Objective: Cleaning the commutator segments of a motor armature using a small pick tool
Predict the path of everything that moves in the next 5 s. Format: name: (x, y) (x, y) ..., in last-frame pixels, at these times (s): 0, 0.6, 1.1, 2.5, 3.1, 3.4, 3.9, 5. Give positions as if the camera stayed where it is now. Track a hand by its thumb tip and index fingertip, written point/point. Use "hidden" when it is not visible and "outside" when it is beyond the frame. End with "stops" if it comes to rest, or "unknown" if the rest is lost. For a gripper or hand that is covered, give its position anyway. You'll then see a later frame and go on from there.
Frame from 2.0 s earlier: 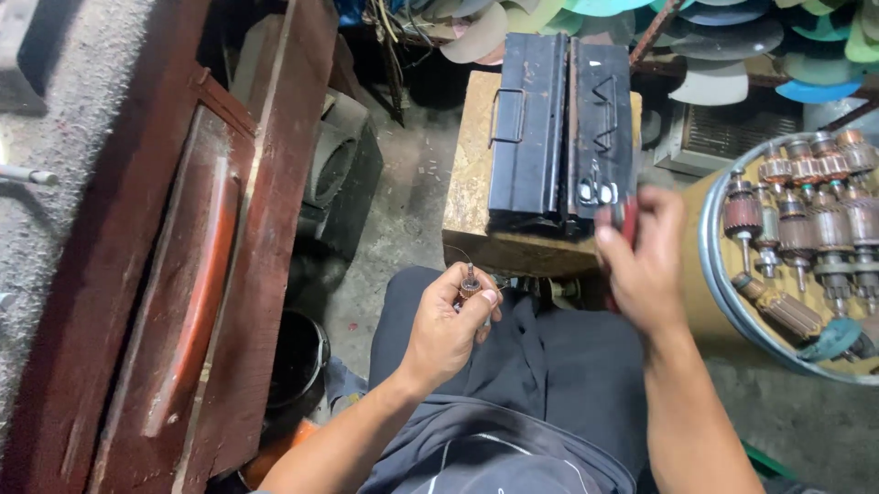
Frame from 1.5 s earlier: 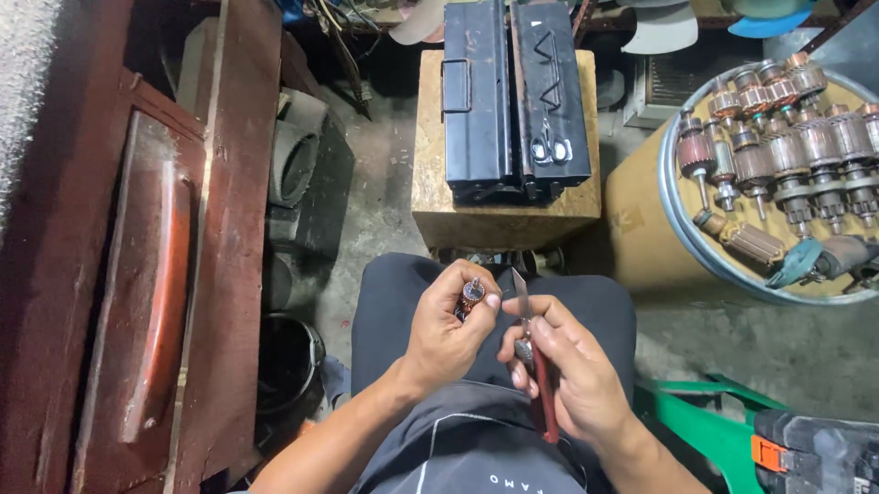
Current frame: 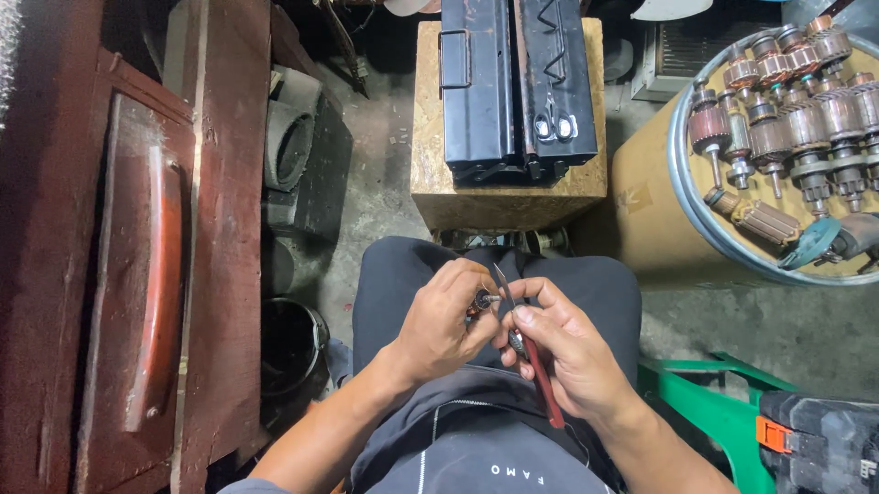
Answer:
red utility knife: (529, 349) (535, 351) (535, 353) (538, 354) (538, 354) (542, 352) (513, 326) (523, 335)
right hand: (519, 310)/(505, 300) (524, 309)/(501, 300) (521, 314)/(508, 303) (523, 314)/(509, 307) (524, 315)/(508, 307) (530, 313)/(506, 304) (517, 331)/(505, 294) (525, 326)/(503, 295)

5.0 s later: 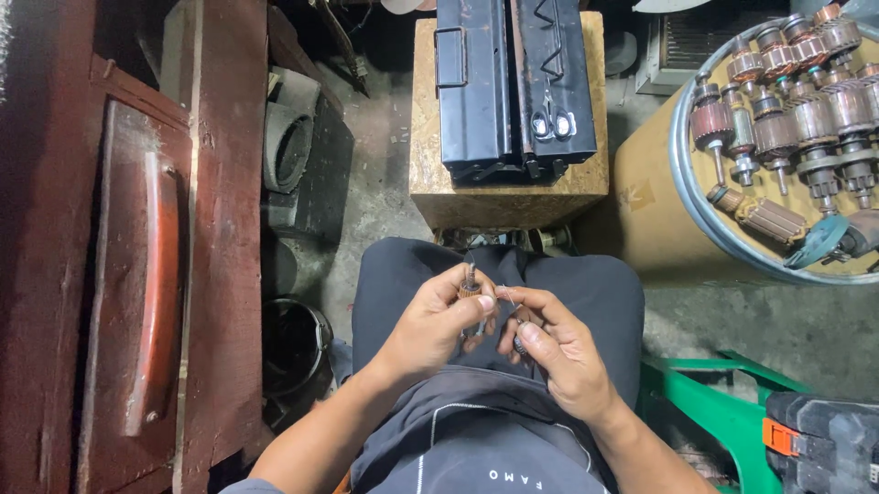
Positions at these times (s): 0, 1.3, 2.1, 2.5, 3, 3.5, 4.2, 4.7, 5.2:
red utility knife: (522, 336) (545, 356) (546, 356) (546, 357) (546, 359) (546, 360) (546, 357) (547, 357) (529, 368)
small copper-wound motor armature: (472, 305) (492, 314) (494, 314) (494, 314) (494, 314) (494, 314) (495, 314) (492, 313) (466, 304)
right hand: (524, 328)/(502, 296) (525, 310)/(504, 296) (525, 310)/(503, 296) (524, 310)/(502, 299) (524, 312)/(503, 298) (524, 313)/(502, 299) (525, 310)/(500, 295) (526, 312)/(502, 295) (527, 318)/(510, 328)

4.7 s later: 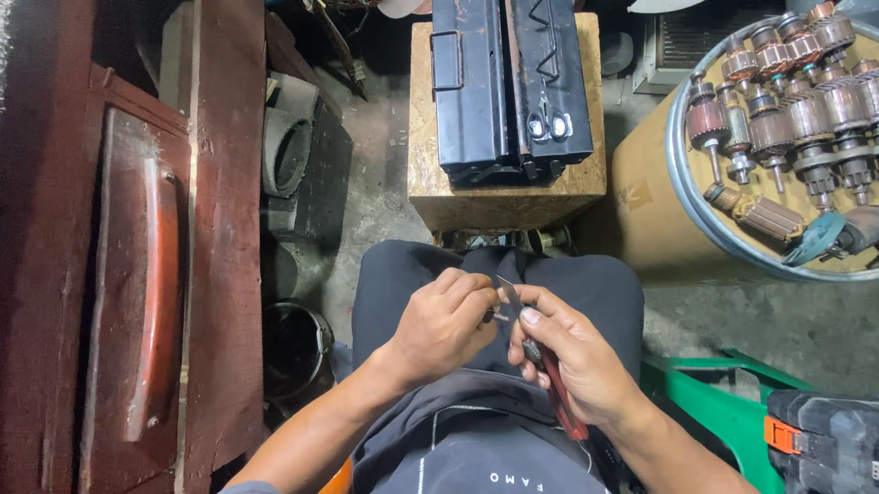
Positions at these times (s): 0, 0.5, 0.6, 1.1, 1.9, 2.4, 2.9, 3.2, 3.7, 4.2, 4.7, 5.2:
red utility knife: (545, 358) (527, 369) (530, 369) (528, 368) (529, 370) stops
small copper-wound motor armature: (489, 314) (463, 306) (466, 311) (473, 317) stops
left hand: (484, 304)/(493, 300) (482, 301)/(480, 295) (487, 306)/(484, 298) (496, 317)/(497, 317) stops
right hand: (523, 313)/(500, 296) (525, 319)/(509, 329) (519, 316)/(505, 303) (517, 305)/(505, 284) (512, 320)/(508, 291) (517, 319)/(511, 288) (510, 323)/(506, 292) stops

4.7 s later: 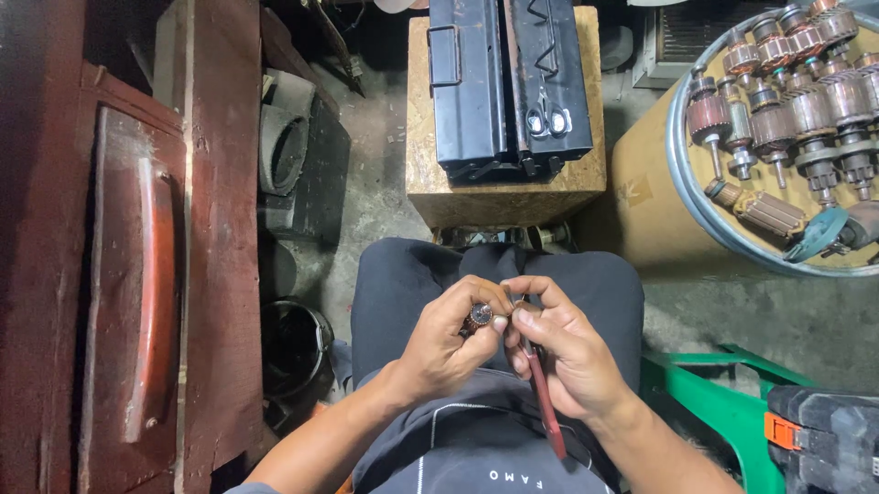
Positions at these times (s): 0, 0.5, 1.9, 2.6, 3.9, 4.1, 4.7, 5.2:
red utility knife: (537, 370) (536, 369) (505, 148) (486, 183) (455, 121) stops
small copper-wound motor armature: (477, 320) (476, 318) (461, 260) (453, 234) (448, 295) (453, 298) (464, 296) (463, 295)
left hand: (498, 319)/(501, 318) (501, 319)/(500, 317) (477, 253)/(477, 254) (465, 217)/(463, 218) (475, 300)/(473, 285) (484, 316)/(473, 268) (476, 309)/(474, 267) (466, 299)/(478, 261)
right hand: (520, 313)/(510, 290) (517, 317)/(509, 291) (500, 107)/(512, 95) (477, 138)/(484, 134) (489, 300)/(486, 296) (496, 293)/(492, 290) (501, 284)/(498, 282) (494, 284)/(489, 283)

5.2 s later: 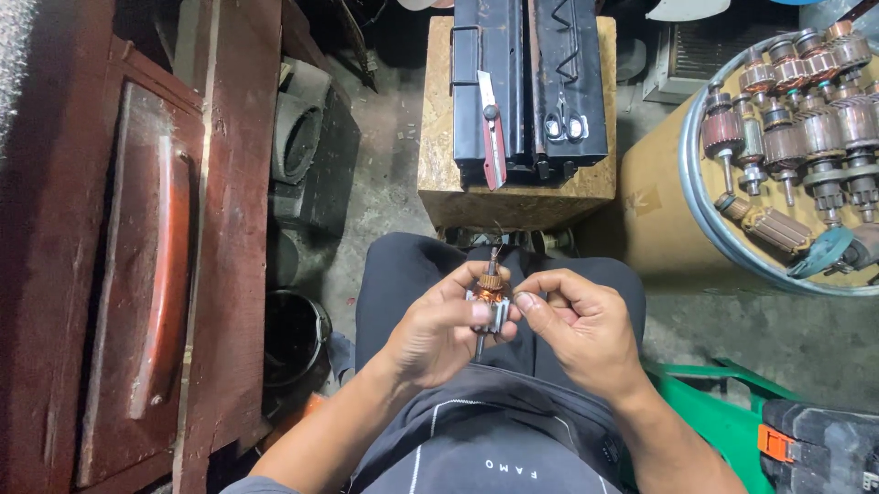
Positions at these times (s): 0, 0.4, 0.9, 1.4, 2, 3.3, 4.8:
left hand: (492, 311)/(503, 273) (496, 312)/(508, 270) (499, 308)/(505, 278) (498, 302)/(510, 271) (496, 299)/(508, 276) (511, 308)/(479, 267) (496, 304)/(498, 274)
right hand: (521, 297)/(516, 296) (522, 300)/(517, 298) (519, 297)/(512, 294) (525, 297)/(520, 296) (525, 285)/(515, 277) stops

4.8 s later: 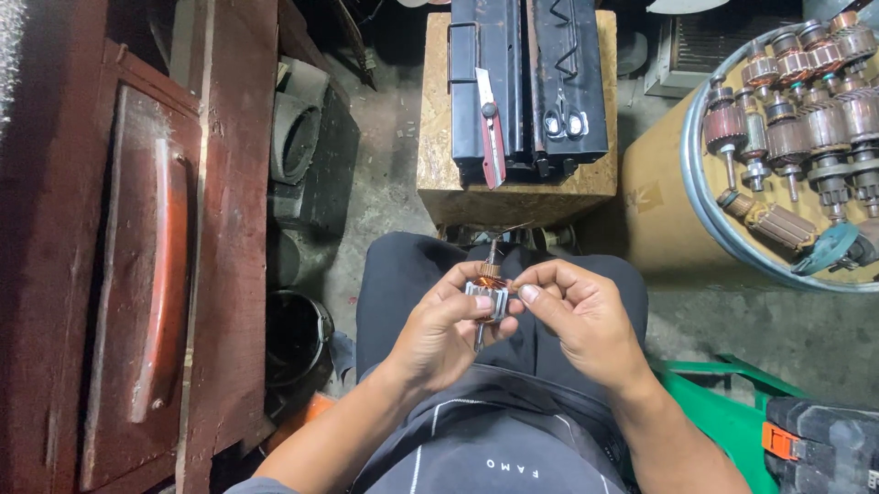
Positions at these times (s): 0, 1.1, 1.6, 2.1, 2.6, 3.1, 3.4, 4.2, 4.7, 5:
small copper-wound motor armature: (486, 296) (498, 293) (497, 292) stops
left hand: (493, 303)/(494, 272) (482, 290)/(508, 275) (480, 284)/(507, 276) (482, 285)/(511, 280) (482, 288)/(508, 264) (487, 296)/(510, 264) (490, 295)/(509, 266) (490, 289)/(507, 267) stops
right hand: (520, 286)/(511, 282) (525, 276)/(519, 272) (527, 274)/(519, 270) (528, 274)/(520, 269) (529, 276)/(520, 274) (535, 278)/(527, 276) (538, 275)/(528, 272) (539, 271)/(530, 269) stops

